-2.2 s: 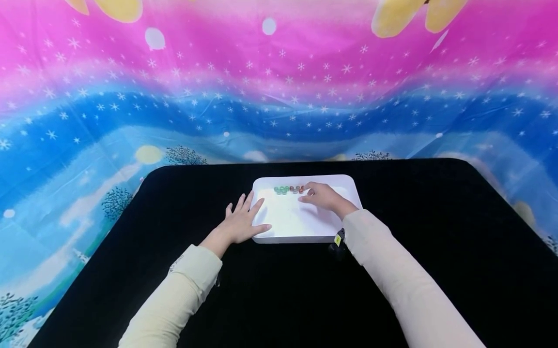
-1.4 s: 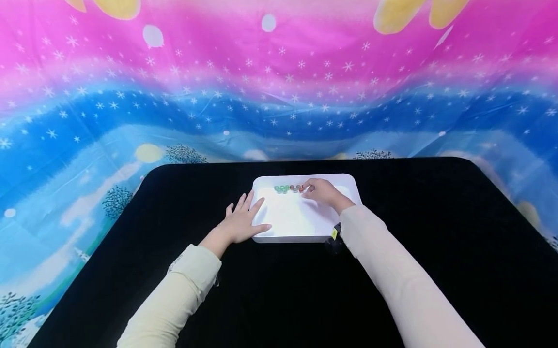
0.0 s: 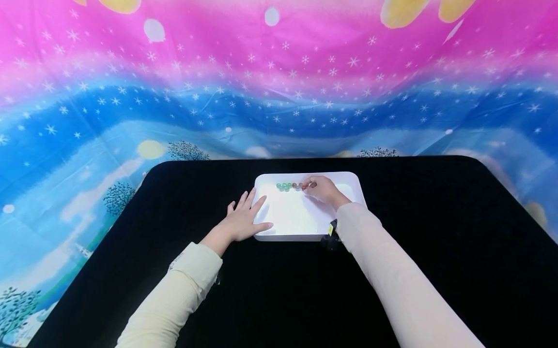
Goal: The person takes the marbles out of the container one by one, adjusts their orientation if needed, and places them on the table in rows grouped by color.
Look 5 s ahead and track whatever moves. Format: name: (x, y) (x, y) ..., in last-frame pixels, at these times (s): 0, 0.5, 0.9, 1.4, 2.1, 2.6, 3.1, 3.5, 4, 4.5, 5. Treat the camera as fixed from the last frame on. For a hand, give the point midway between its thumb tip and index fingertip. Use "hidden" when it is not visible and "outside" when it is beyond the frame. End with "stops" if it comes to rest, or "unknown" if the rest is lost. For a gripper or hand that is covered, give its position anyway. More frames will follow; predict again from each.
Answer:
red glass marble: (304, 187) (304, 186) (304, 186) (305, 186) (306, 186) (306, 186) (309, 185) (308, 188) (303, 194) (302, 201) (295, 214)
right hand: (306, 189) (306, 190) (305, 190) (306, 191) (308, 192) (308, 191) (313, 187) (311, 188) (306, 194) (305, 201) (297, 213)

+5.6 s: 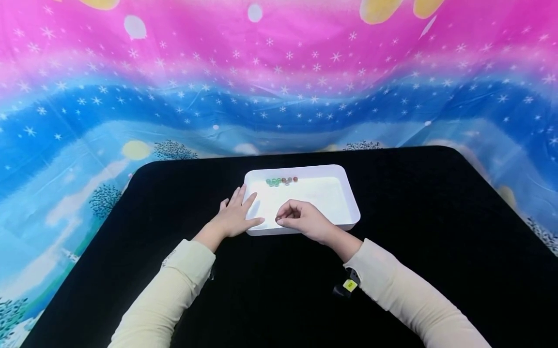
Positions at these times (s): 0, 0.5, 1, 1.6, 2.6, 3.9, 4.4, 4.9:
red glass marble: (277, 219) (269, 233) (262, 246) (255, 255) stops
right hand: (279, 220) (270, 235) (265, 248) (256, 256) stops

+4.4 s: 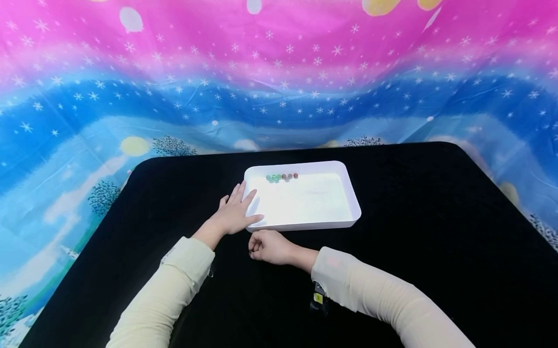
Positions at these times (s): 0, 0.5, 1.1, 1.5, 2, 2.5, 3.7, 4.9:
right hand: (253, 255) (255, 252) (261, 245) (265, 235) (274, 220) (278, 209) (285, 193) (289, 182)

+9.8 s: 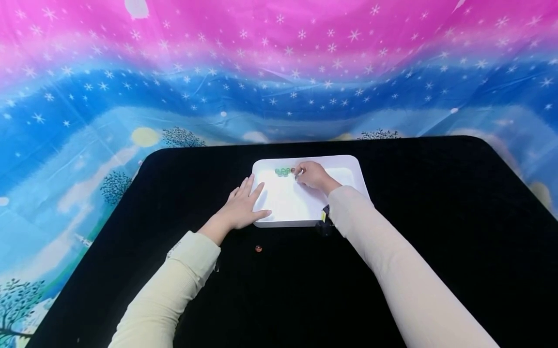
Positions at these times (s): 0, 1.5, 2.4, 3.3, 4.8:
pale pink glass marble: (296, 174) (298, 174) (297, 185) (292, 202) (285, 236)
right hand: (299, 179) (301, 174) (299, 184) (294, 201) (287, 237)

